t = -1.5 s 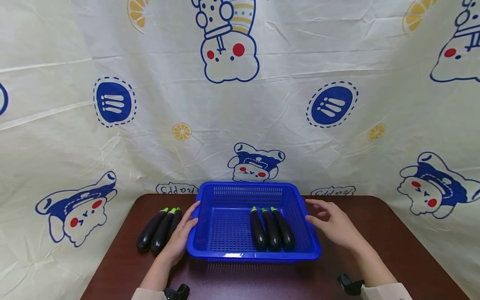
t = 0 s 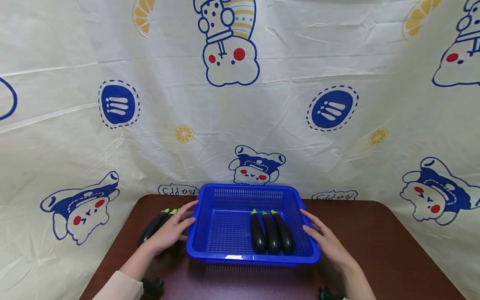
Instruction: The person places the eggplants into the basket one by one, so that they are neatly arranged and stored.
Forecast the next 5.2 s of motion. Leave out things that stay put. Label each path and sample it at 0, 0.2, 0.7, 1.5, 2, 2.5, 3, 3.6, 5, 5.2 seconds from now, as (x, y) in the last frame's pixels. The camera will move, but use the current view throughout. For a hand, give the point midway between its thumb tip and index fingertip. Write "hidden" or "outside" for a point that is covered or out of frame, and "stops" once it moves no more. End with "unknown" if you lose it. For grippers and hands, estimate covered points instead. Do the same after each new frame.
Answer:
dark purple eggplant: (152, 228) (152, 228) (152, 228) (149, 235) (149, 226) (157, 217) (177, 210) (207, 213) (238, 229) (239, 230)
left hand: (206, 207) (200, 206) (186, 204) (171, 218) (168, 215) (177, 204) (197, 198) (227, 201) (253, 220) (253, 221)

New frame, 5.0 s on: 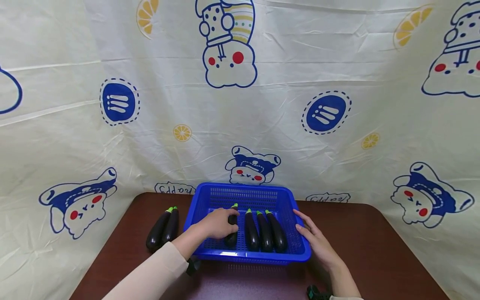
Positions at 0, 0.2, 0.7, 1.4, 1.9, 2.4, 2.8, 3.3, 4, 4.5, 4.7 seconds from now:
left hand: (248, 219) (248, 220) (250, 224) (252, 222) (249, 221) (243, 221) (235, 214) (219, 207) (197, 202) (185, 210) (180, 213)

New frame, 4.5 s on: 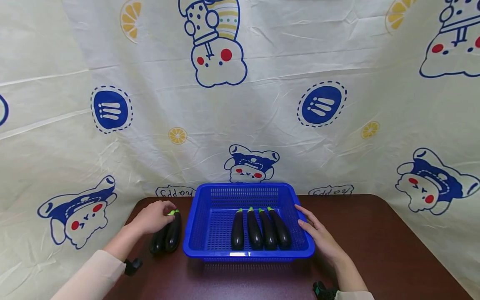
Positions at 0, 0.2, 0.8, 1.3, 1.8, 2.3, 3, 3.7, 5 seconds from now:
dark purple eggplant: (159, 237) (159, 237) (159, 235) (161, 234) (160, 232) (162, 230) (164, 227) (167, 220) (183, 209)
left hand: (186, 212) (181, 215) (176, 224) (176, 225) (175, 223) (176, 221) (180, 217) (184, 211) (200, 201)

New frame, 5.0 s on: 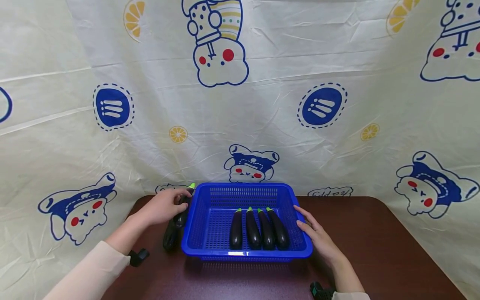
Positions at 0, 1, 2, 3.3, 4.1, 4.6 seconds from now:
dark purple eggplant: (183, 208) (199, 213) (209, 221) (212, 229) stops
left hand: (200, 200) (215, 205) (225, 213) (227, 223) stops

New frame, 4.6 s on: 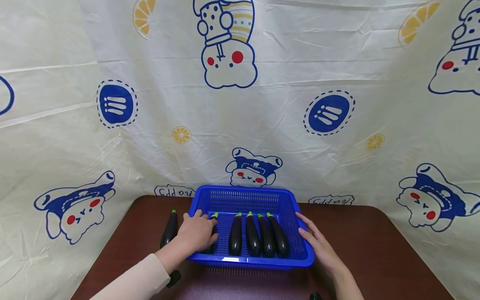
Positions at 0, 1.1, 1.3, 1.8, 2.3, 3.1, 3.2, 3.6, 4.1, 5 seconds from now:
dark purple eggplant: (169, 230) (169, 230) (169, 230) (169, 230) (169, 230) (169, 230) (169, 230) (179, 237) stops
left hand: (226, 226) (229, 222) (228, 220) (219, 209) (208, 206) (194, 210) (193, 212) (189, 219) (189, 223) (189, 225)

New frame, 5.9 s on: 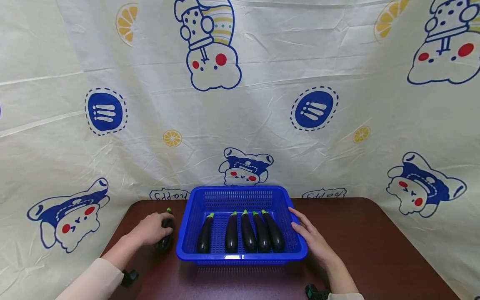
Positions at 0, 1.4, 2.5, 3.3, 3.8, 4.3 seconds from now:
dark purple eggplant: (166, 231) (171, 219) (188, 218) (199, 220) (207, 222) (213, 224)
left hand: (184, 222) (191, 210) (207, 210) (217, 214) (224, 218) (230, 223)

